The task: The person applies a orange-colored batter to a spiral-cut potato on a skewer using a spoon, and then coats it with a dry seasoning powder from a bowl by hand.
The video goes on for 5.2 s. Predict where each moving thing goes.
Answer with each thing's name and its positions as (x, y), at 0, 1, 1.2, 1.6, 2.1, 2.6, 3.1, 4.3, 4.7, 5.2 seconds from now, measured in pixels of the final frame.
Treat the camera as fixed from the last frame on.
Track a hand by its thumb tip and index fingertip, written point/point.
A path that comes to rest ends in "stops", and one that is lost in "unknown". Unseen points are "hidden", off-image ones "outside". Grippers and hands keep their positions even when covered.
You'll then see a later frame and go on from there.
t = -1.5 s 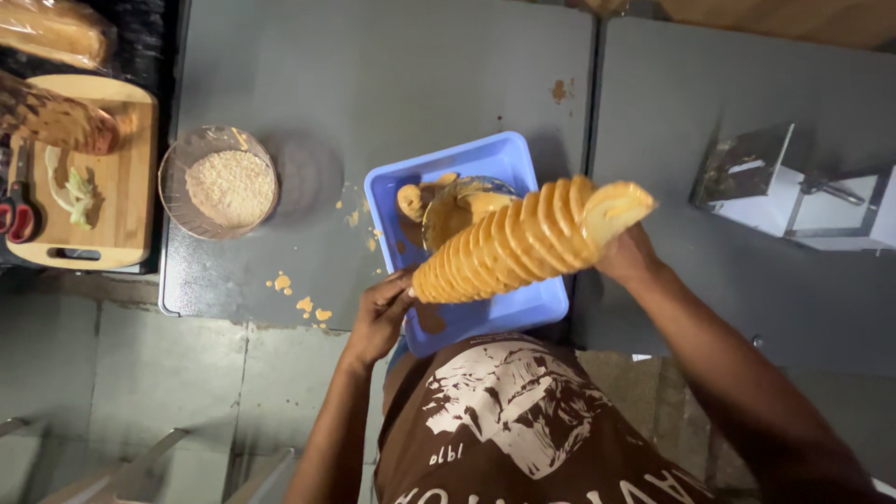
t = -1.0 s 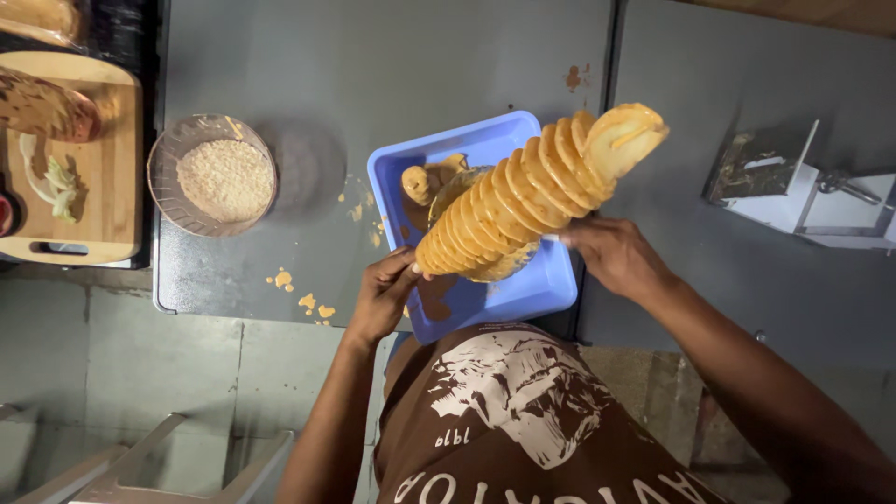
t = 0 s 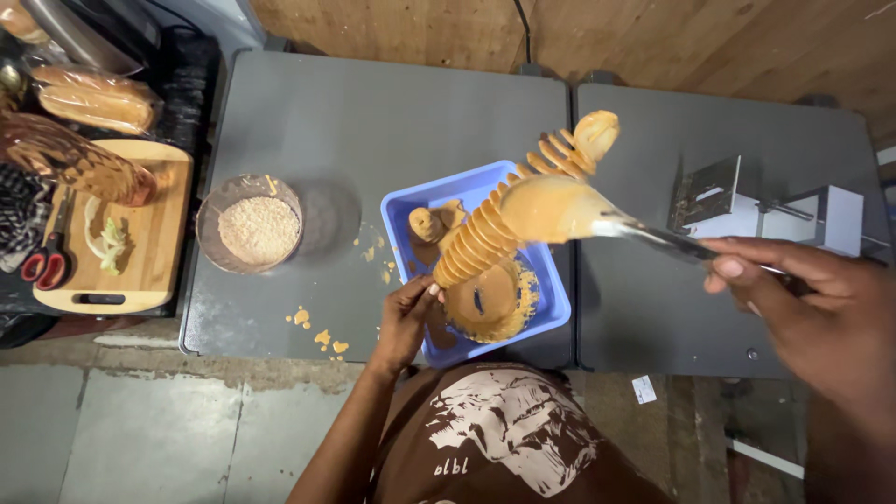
spiral-cut potato on a skewer: (501, 218) (526, 209) (506, 224) (507, 204) (508, 203) (506, 201) (517, 181) (555, 181) (547, 191) (549, 204)
metal spoon: (633, 228) (614, 225) (619, 221) (609, 286) (527, 252) (523, 292) (605, 278) (594, 244) (667, 289) (547, 264)
glass bowl of orange batter: (489, 295) (489, 295) (489, 295) (489, 295) (459, 255) (476, 297) (469, 299) stops
left hand: (437, 287)/(446, 296) (443, 289)/(454, 291) (438, 291)/(448, 293) (429, 296)/(441, 293) (423, 297)/(436, 293) (426, 297)/(438, 292) (444, 280)/(450, 288) (468, 278)/(481, 271) (459, 281)/(469, 279) (451, 288)/(462, 288)
right hand: (727, 269)/(713, 245) (727, 280)/(711, 258) (714, 267)/(703, 251) (672, 306)/(661, 293) (555, 261)/(537, 247) (558, 281)/(546, 276) (677, 296)/(667, 280) (717, 303)/(689, 279) (754, 323)/(751, 311) (569, 277)/(555, 263)

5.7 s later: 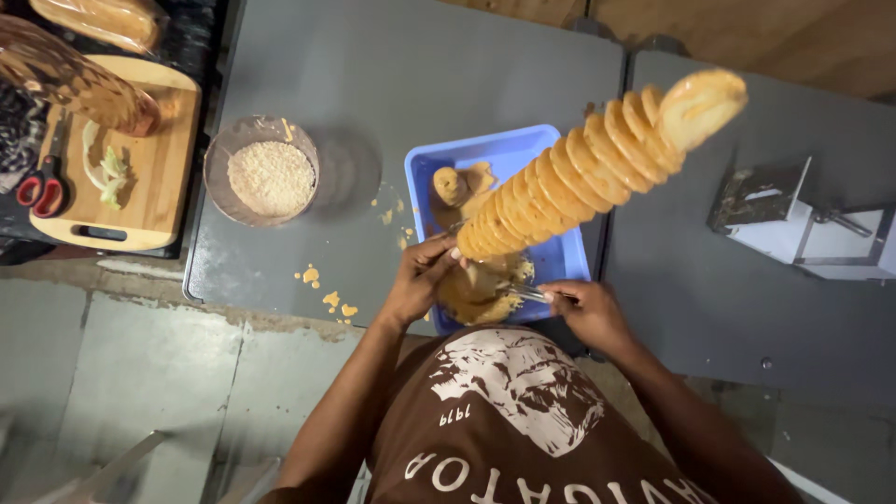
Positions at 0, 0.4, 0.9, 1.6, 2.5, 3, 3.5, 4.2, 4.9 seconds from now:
spiral-cut potato on a skewer: (581, 174) (567, 155) (563, 157) (565, 164) (560, 161) (567, 162) (583, 179) (582, 162) (568, 161)
metal spoon: (518, 290) (560, 291) (798, 188) (763, 140) (764, 172) (639, 289) (552, 261) (548, 288) (887, 183)
blue plastic tray: (497, 228) (506, 223) (514, 215) stops
glass bowl of orange batter: (483, 279) (490, 270) (494, 263) (494, 263) (494, 263) (494, 263) (498, 275) (504, 270) (513, 253)
left hand: (460, 250)/(475, 248) (462, 245)/(473, 249) (471, 235)/(483, 236) (474, 235)/(487, 234) (471, 235)/(486, 231) (457, 249)/(469, 248) (462, 250)/(475, 247) (465, 249)/(479, 253) (480, 236)/(489, 242)
right hand: (554, 297)/(545, 282) (619, 303)/(608, 293) outside outside (867, 295)/(866, 268) (719, 318)/(710, 304) (595, 273)/(564, 256) (597, 286)/(586, 284) outside

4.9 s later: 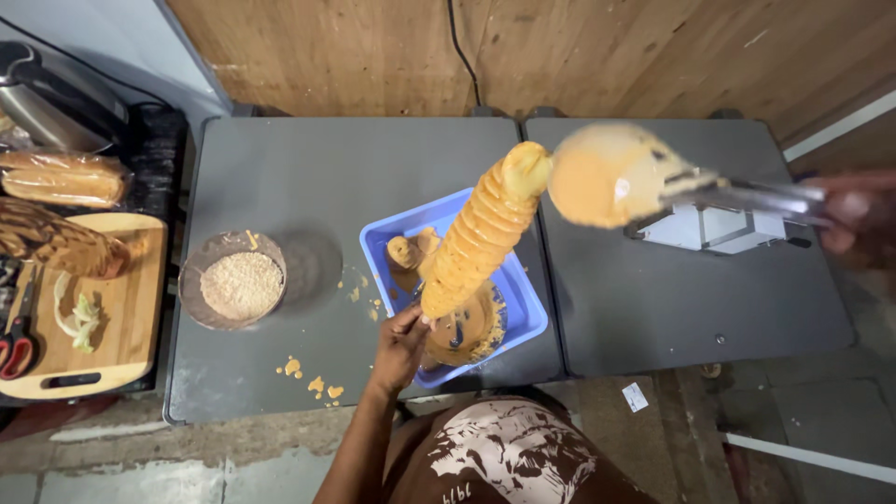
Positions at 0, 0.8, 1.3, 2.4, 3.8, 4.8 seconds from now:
spiral-cut potato on a skewer: (484, 232) (500, 230) (494, 234) (508, 242) (494, 232) (468, 229)
metal spoon: (714, 190) (709, 140) (673, 161) (593, 289) (569, 331) (599, 181)
left hand: (430, 317)/(440, 320) (437, 318)/(446, 317) (433, 320)/(445, 310) (434, 331)/(440, 335) (426, 319)/(435, 321) (416, 331)/(424, 339)
right hand: (821, 213)/(772, 244) (807, 157)/(781, 174) (790, 187)/(768, 192) (654, 306)/(642, 296) (633, 335)/(618, 327) (730, 233)/(715, 237)

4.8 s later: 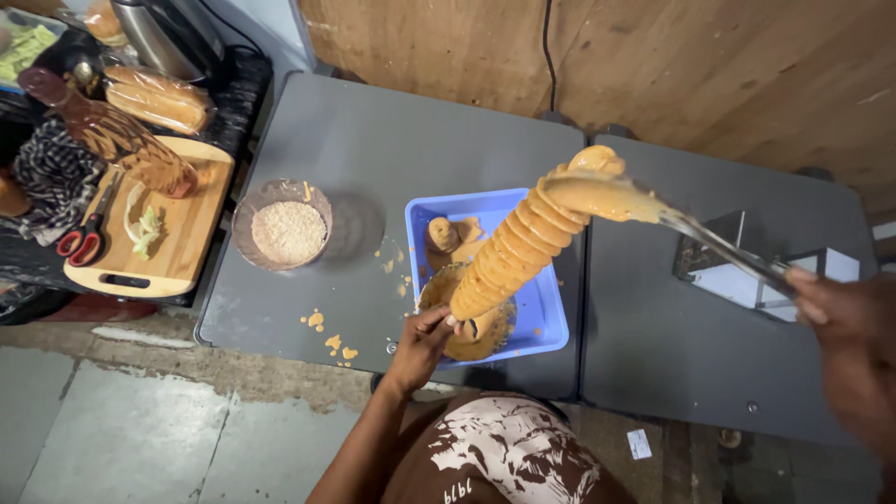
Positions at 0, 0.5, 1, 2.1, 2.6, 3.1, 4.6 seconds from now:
spiral-cut potato on a skewer: (532, 235) (514, 237) (532, 227) (561, 239) (542, 230) (521, 234) (529, 250)
metal spoon: (679, 220) (735, 237) (520, 310) (531, 362) (551, 344) (699, 241) (688, 248)
glass bowl of orange batter: (465, 312) (465, 312) (465, 312) (460, 357) (480, 341) (479, 324) (479, 324)
left hand: (457, 319)/(462, 330) (441, 330)/(447, 338) (443, 326)/(450, 330) (445, 342)/(457, 336) (450, 325)/(459, 334) (450, 324)/(458, 334) (458, 328)/(468, 334)
right hand: (815, 305)/(795, 306) (789, 301)/(767, 303) (545, 311)/(541, 304) (561, 361)/(551, 353) (602, 351)/(591, 345) (813, 307)/(788, 292) (799, 350)/(802, 321)

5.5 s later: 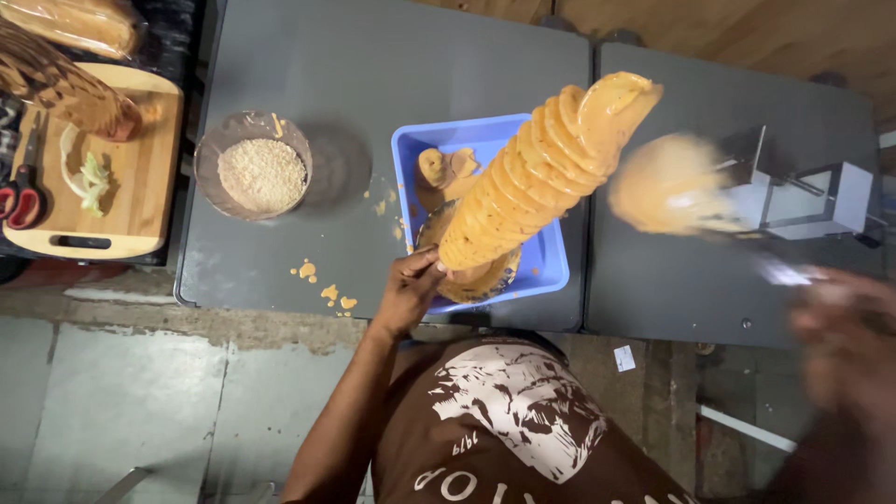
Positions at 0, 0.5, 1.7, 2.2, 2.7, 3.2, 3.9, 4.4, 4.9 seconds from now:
spiral-cut potato on a skewer: (543, 171) (539, 176) (537, 141) (535, 163) (540, 158) (541, 157) (546, 146) (545, 145) (539, 141)
metal spoon: (742, 249) (528, 248) (635, 274) (735, 120) (714, 128) (695, 153) (634, 195) (634, 200) (562, 245)
left hand: (448, 264)/(457, 269) (438, 261)/(449, 252) (445, 245)/(452, 253) (455, 245)/(462, 253) (456, 246)/(468, 247) (455, 245)/(468, 245) (453, 249)/(463, 248) (449, 247)/(459, 250) (442, 253)/(452, 253)
right hand: (793, 327)/(785, 304) (552, 264)/(541, 246) (724, 299)/(708, 287) (879, 189)/(859, 169) (858, 229)/(837, 187) (813, 273)/(807, 227) (764, 299)/(750, 254) (772, 324)/(778, 270) (615, 263)/(609, 253)

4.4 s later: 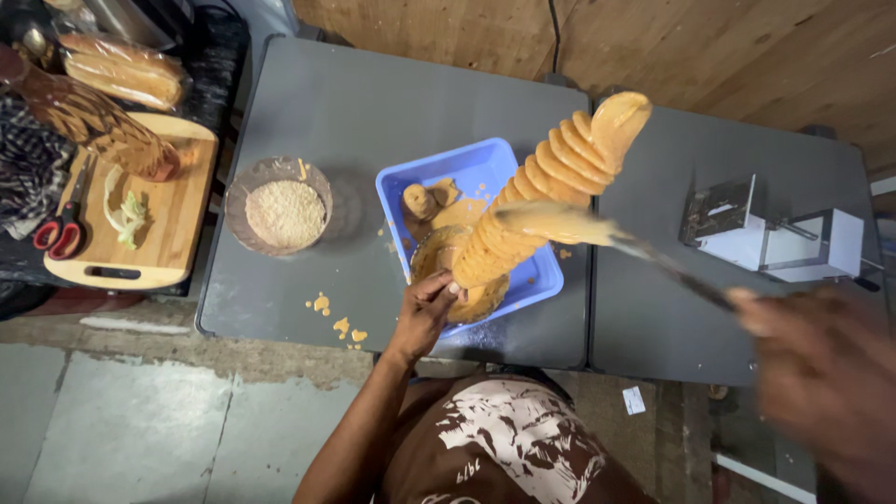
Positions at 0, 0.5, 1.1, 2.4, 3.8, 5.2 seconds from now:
spiral-cut potato on a skewer: (549, 192) (543, 189) (556, 205) (531, 192) (531, 185) (491, 190)
metal spoon: (630, 244) (567, 284) (526, 283) (667, 212) (610, 208) (518, 274)
blue plastic tray: (469, 234) (469, 234) (485, 248) (470, 233) stops
left hand: (459, 284)/(468, 287) (452, 289)/(462, 290) (451, 286)/(459, 293) (457, 275)/(468, 266) (453, 283)/(464, 286) (404, 289)/(437, 289)
right hand: (765, 362)/(766, 311) (618, 303)/(612, 293) (550, 312)/(530, 285) (771, 248)/(755, 230) (725, 270)/(693, 250) (556, 281)/(545, 266)

